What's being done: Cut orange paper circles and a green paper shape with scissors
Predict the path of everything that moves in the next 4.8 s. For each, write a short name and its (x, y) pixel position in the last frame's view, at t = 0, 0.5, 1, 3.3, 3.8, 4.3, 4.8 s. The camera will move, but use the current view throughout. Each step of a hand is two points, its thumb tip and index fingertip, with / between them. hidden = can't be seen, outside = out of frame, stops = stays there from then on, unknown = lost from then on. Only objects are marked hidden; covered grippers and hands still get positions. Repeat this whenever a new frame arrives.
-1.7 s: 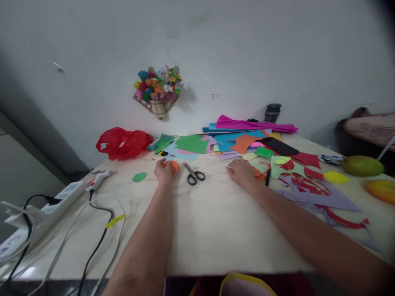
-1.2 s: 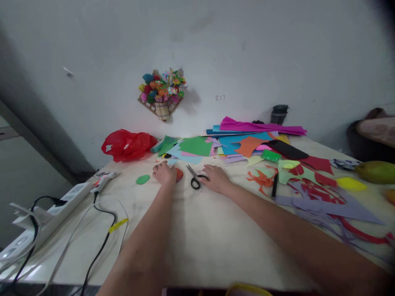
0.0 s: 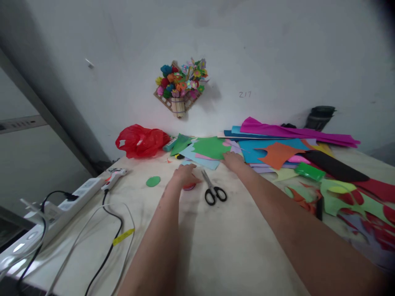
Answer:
large green paper sheet: (210, 148) (210, 148) (212, 148) hidden (190, 148) (173, 138) (176, 138)
thin lavender pen: hidden hidden hidden hidden hidden (212, 135) (174, 173)
left hand: (199, 182)/(197, 168) (200, 182)/(202, 173) (202, 172)/(203, 165) unknown
right hand: (222, 160)/(223, 158) (227, 160)/(225, 160) (228, 159)/(227, 160) (232, 147)/(227, 148) (231, 142)/(226, 141) (209, 136)/(205, 137) (208, 158)/(207, 155)

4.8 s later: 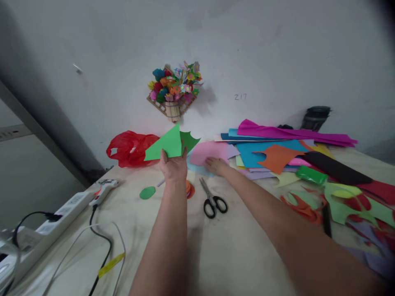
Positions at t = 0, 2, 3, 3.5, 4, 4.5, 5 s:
black-handled scissors: (212, 198) (212, 198) (256, 199) (262, 196) (265, 197) (268, 199) (271, 201)
large green paper sheet: (171, 144) (205, 159) (242, 196) (242, 211) (251, 223) (256, 210) (246, 211)
left hand: (161, 147)/(168, 136) (195, 156)/(200, 149) (222, 174)/(219, 167) (210, 176)/(206, 181) (222, 178)/(216, 178) (238, 197)/(229, 189) (212, 184)/(216, 176)
right hand: (205, 163)/(204, 160) (215, 205)/(206, 197) (260, 202)/(256, 195) (272, 201)/(262, 192) (251, 195)/(250, 190) (265, 184)/(255, 171) (226, 205)/(225, 189)

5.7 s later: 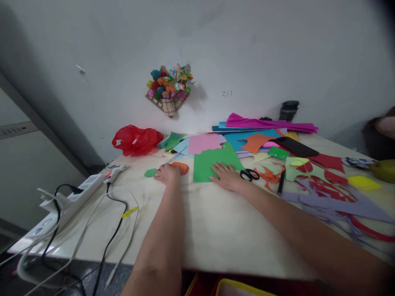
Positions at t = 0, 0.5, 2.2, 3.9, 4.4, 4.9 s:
large green paper sheet: (215, 163) (215, 163) (215, 163) (215, 163) (217, 157) (215, 151)
single orange paper circle: (180, 167) hidden (200, 174) (202, 174) (201, 170) (200, 166)
right hand: (209, 176)/(211, 166) (207, 173)/(210, 164) (205, 180)/(201, 175) (205, 181)/(202, 174) (205, 180)/(201, 172) (213, 164)/(215, 169)

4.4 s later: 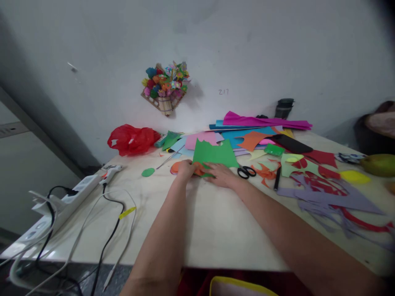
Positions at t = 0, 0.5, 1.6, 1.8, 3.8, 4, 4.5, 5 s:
black-handled scissors: (243, 170) (243, 170) (243, 170) (243, 170) (243, 170) (241, 169) (240, 167) (234, 163)
large green paper sheet: (214, 155) (211, 149) (215, 142) (215, 141) (203, 142) (203, 142) (201, 141) (192, 140)
single orange paper circle: (198, 169) (198, 164) (204, 160) (204, 160) (201, 161) (201, 160) (200, 160) (196, 158)
left hand: (199, 168)/(195, 167) (199, 160)/(193, 162) (206, 155)/(201, 157) (207, 155)/(201, 157) (201, 158)/(200, 155) (201, 157)/(200, 155) (200, 157)/(198, 154) (195, 155)/(191, 154)
right hand: (203, 179)/(199, 170) (211, 162)/(213, 167) (208, 159)/(212, 160) (208, 157)/(216, 158) (244, 165)/(242, 164) (246, 169)/(244, 167) (245, 171)/(242, 167) (233, 169)/(232, 164)

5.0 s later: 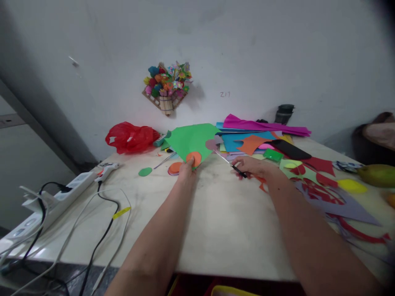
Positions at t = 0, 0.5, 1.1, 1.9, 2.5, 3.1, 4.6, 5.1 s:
black-handled scissors: (233, 166) (222, 168) (211, 170) (210, 170) stops
right hand: (232, 172)/(231, 167) (219, 171)/(225, 173) (203, 172)/(211, 173) (198, 167)/(206, 174) stops

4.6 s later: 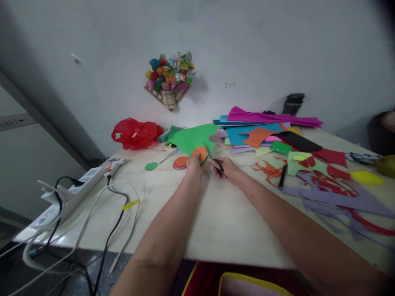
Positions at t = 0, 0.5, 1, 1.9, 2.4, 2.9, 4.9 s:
large green paper sheet: (195, 138) (195, 138) (195, 138) (196, 137) (197, 138) (199, 137) (204, 138)

